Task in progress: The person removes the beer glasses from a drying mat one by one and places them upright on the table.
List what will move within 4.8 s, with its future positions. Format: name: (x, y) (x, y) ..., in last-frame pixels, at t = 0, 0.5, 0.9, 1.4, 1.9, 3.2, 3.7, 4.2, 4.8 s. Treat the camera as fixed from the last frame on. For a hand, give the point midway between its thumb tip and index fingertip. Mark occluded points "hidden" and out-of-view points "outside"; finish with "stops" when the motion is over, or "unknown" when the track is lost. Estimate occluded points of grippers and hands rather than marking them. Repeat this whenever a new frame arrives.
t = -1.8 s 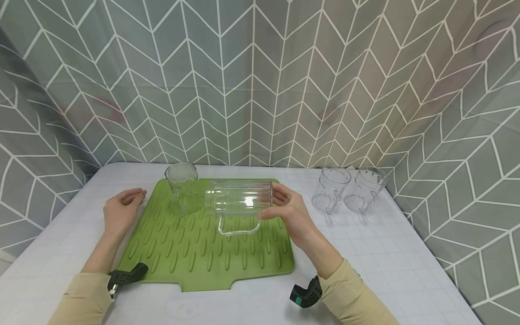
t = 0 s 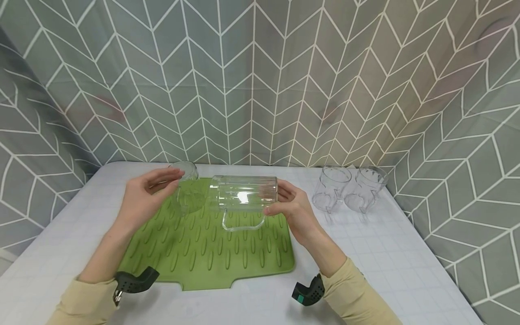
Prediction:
left hand: (175, 178) (200, 197) (207, 202) (211, 204) (213, 206) (213, 206) (210, 202) (205, 196) (205, 195)
right hand: (265, 195) (264, 195) (265, 195) (265, 195) (267, 194) (265, 196) (263, 196) (259, 199) (254, 202)

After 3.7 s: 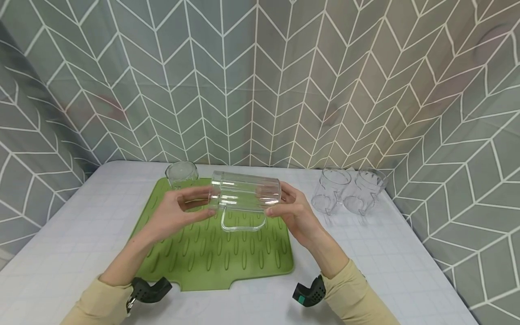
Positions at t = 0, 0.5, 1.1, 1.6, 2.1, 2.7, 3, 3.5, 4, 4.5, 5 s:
clear glass beer mug: (245, 192) (243, 192) (241, 193) (240, 196) (238, 197) (237, 200) (236, 201) (238, 203) (239, 204) (242, 207) (243, 208)
left hand: (210, 203) (205, 196) (206, 195) (209, 196) (212, 200) (215, 204) (216, 205) (218, 207) (219, 208) (222, 210) (224, 210)
right hand: (264, 197) (259, 200) (254, 203) (250, 207) (247, 210) (245, 214) stops

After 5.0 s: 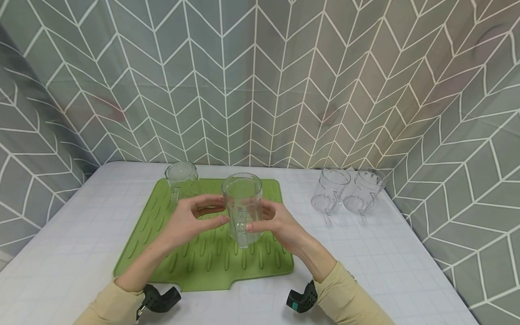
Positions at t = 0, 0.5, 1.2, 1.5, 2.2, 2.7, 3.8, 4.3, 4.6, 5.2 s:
left hand: (224, 211) (224, 212) (228, 216) (228, 216) (228, 216) (213, 200) (161, 170) (154, 170) (150, 172) (142, 188)

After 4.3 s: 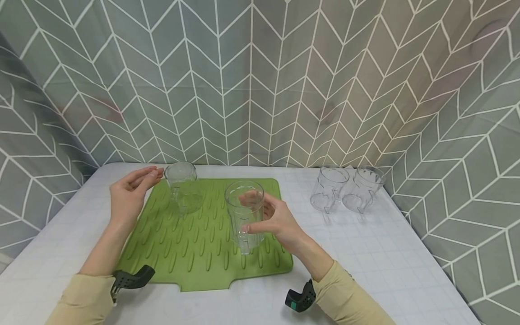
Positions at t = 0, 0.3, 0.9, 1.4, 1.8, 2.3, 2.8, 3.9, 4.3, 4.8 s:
clear glass beer mug: hidden (245, 215) (245, 215) (245, 216) (245, 216) (243, 216) (243, 219) (246, 222) (253, 222) (266, 223)
left hand: (152, 171) (148, 173) (141, 189) (142, 192) (139, 193) stops

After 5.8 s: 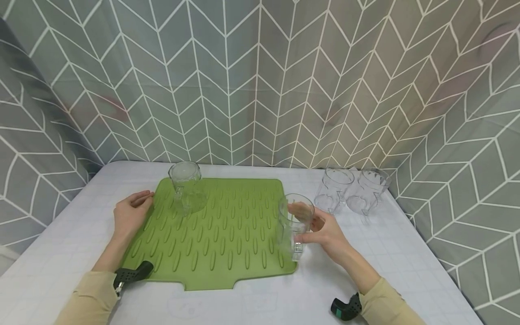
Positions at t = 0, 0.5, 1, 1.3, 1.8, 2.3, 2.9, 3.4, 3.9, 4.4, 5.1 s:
clear glass beer mug: (295, 224) (309, 224) (324, 226) (333, 227) (346, 227) (358, 225) (372, 225) (379, 226) (382, 226) (385, 227) (387, 226)
right hand: (292, 223) (307, 223) (324, 225) (334, 226) (348, 226) (361, 224) (375, 224) (382, 225) (384, 225) (390, 228) (393, 228)

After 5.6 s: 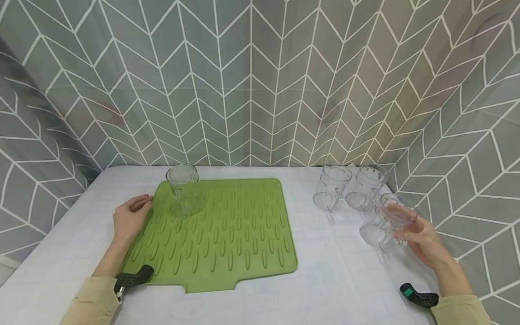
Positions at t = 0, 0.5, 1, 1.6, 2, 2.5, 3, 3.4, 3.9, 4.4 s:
right hand: (394, 221) (394, 220) (395, 220) (394, 219) (394, 219) (395, 219) (395, 220) (404, 218) (411, 214) (428, 204)

